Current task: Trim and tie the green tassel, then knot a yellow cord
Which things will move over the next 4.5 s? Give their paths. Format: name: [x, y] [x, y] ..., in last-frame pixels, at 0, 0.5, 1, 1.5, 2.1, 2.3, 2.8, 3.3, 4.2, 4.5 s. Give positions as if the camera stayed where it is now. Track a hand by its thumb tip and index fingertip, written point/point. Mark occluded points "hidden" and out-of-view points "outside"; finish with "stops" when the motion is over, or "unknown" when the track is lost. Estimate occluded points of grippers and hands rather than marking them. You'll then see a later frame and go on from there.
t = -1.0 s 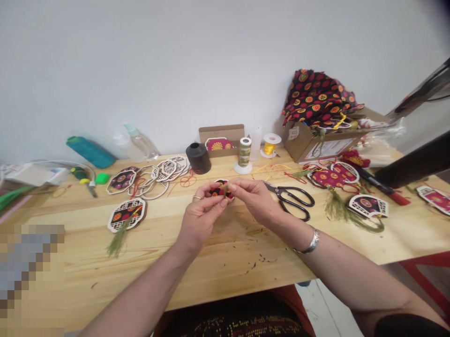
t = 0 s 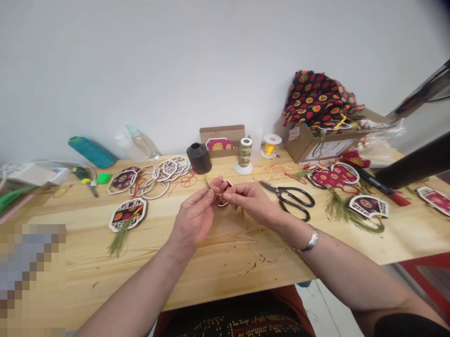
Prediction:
green thread tassel: [215, 191] [214, 192] [203, 210] [212, 214] [224, 209] [226, 205] [221, 229] [215, 232] [212, 232] [211, 231]
left hand: [215, 191]/[218, 187] [197, 181]/[198, 183] [164, 177]/[193, 175] [152, 180]/[165, 167] [230, 197]/[234, 208] [231, 200]/[230, 208] [232, 206]/[233, 209] [231, 205]/[234, 209] [230, 201]/[231, 205] [228, 199]/[227, 202]
right hand: [223, 195]/[231, 207] [228, 187]/[232, 197] [228, 192]/[232, 201] [223, 206]/[225, 213] [230, 201]/[232, 211] [228, 202]/[229, 210] [230, 205]/[229, 209] [233, 197]/[231, 203] [235, 190]/[233, 195] [262, 180]/[260, 182]

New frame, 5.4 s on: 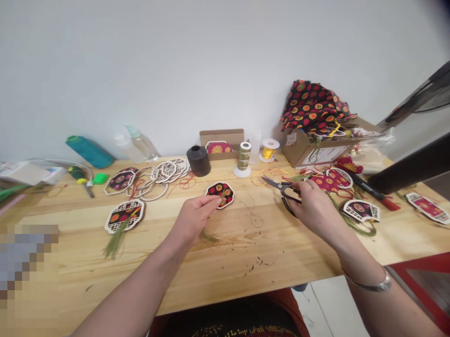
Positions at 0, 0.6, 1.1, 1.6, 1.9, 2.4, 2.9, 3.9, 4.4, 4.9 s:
black scissors: [288, 192] [267, 226] [264, 219] [264, 219] [263, 218] [262, 268] [286, 202] [293, 201] stops
left hand: [225, 200]/[224, 200] [223, 197]/[224, 200] [227, 202]/[230, 204] [228, 203]/[230, 204] [228, 202]/[229, 203] [211, 188]/[212, 188] [214, 190]/[216, 190] [221, 195]/[221, 197] [221, 193]/[223, 196] [225, 196]/[227, 200]
right hand: [290, 197]/[290, 189] [263, 207]/[252, 245] [258, 203]/[255, 234] [253, 207]/[256, 233] [252, 207]/[259, 231] [251, 303]/[276, 278] [280, 208]/[295, 209] [249, 205]/[247, 210] [250, 209]/[255, 214] [241, 205]/[240, 210]

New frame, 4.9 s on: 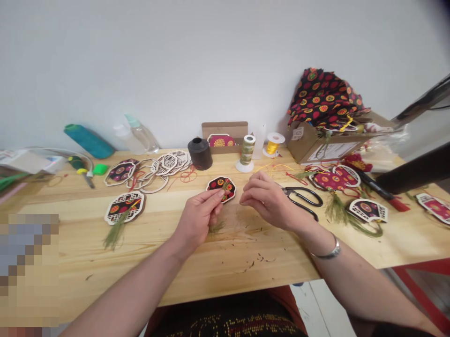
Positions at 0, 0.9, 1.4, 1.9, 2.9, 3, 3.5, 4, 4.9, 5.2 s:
green thread tassel: [215, 223] [229, 206] [221, 216] [232, 202] [233, 205] [233, 205] [233, 207] [223, 225] [231, 203] [232, 204]
left hand: [226, 191]/[228, 195] [235, 199]/[239, 202] [233, 196]/[235, 199] [237, 201]/[237, 205] [234, 200]/[241, 203] [235, 201]/[242, 203] [238, 204]/[243, 207] [233, 199]/[235, 204] [234, 199]/[232, 212] [234, 201]/[230, 216]
right hand: [243, 200]/[242, 205] [244, 195]/[240, 199] [246, 184]/[242, 193] [234, 204]/[228, 197] [240, 192]/[250, 200] [240, 191]/[250, 200] [240, 192]/[250, 201] [256, 171]/[242, 195] [233, 201]/[229, 201] [232, 202]/[230, 203]

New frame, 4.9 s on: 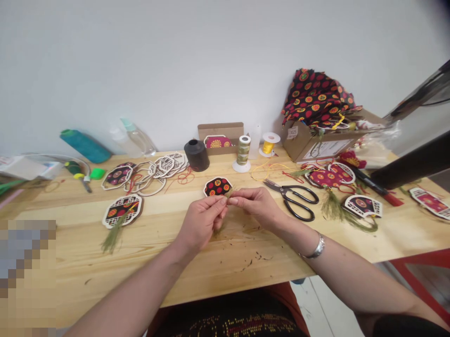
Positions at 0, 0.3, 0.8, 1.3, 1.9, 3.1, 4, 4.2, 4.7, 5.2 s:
green thread tassel: [227, 203] [229, 203] [230, 204] [233, 202] [243, 191] [236, 202] [226, 214] [228, 207] [219, 193] [223, 204]
left hand: [231, 199]/[229, 212] [231, 201]/[227, 216] [233, 203]/[228, 219] [234, 204]/[240, 210] [234, 205]/[238, 215] [236, 207]/[242, 210] [231, 204]/[235, 206] [234, 201]/[237, 203] [230, 186]/[231, 192] [234, 193]/[236, 200]
right hand: [229, 201]/[225, 201] [229, 202]/[227, 203] [228, 199]/[233, 205] [236, 191]/[245, 200] [258, 171]/[265, 181] [240, 191]/[246, 199] [239, 190]/[248, 198] [236, 193]/[243, 203] [239, 180]/[224, 165] [232, 194]/[233, 199]

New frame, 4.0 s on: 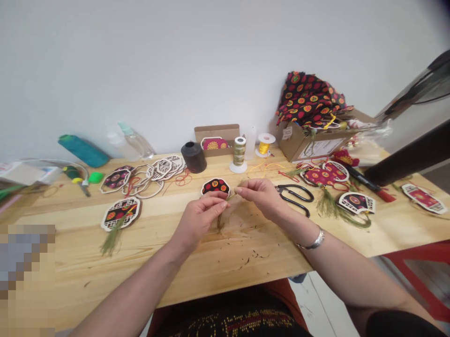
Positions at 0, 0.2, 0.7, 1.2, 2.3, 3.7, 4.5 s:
green thread tassel: [222, 213] [224, 207] [215, 193] [219, 204] [229, 196] [217, 189] [208, 211]
left hand: [228, 204]/[231, 205] [229, 200]/[233, 203] [225, 186]/[226, 191] [230, 193]/[232, 200] [230, 185]/[234, 183] [218, 175]/[221, 176] [224, 185]/[227, 186]
right hand: [234, 190]/[243, 198] [232, 193]/[239, 203] [234, 180]/[219, 166] [228, 194]/[229, 199] [228, 189]/[226, 192] [230, 215]/[222, 215] [287, 164]/[284, 168]

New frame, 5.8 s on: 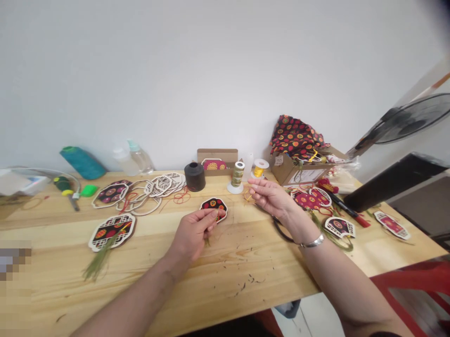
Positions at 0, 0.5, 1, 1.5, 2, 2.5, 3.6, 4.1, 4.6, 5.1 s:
green thread tassel: [208, 236] [210, 237] [213, 241] [212, 240] [213, 242] [214, 243] [221, 220] [222, 220] [214, 242] [212, 240]
short yellow cord: [248, 194] [237, 208] [226, 217] [221, 217] [223, 216] [224, 218] [226, 214] [228, 214] [226, 215] [223, 217]
left hand: [221, 210]/[224, 213] [225, 214]/[227, 216] [228, 218]/[230, 219] [224, 214]/[224, 215] [227, 217]/[227, 219] [229, 218]/[228, 222] [228, 215]/[227, 216] [227, 218]/[228, 217] [230, 219]/[229, 221] [227, 215]/[228, 217]
right hand: [252, 187]/[251, 181] [238, 202]/[237, 194] [232, 212]/[229, 204] [228, 218]/[226, 212] [229, 218]/[227, 215] [230, 216]/[225, 215] [230, 219]/[231, 218] [228, 222]/[228, 216] [228, 223]/[224, 201] [227, 239]/[219, 203]

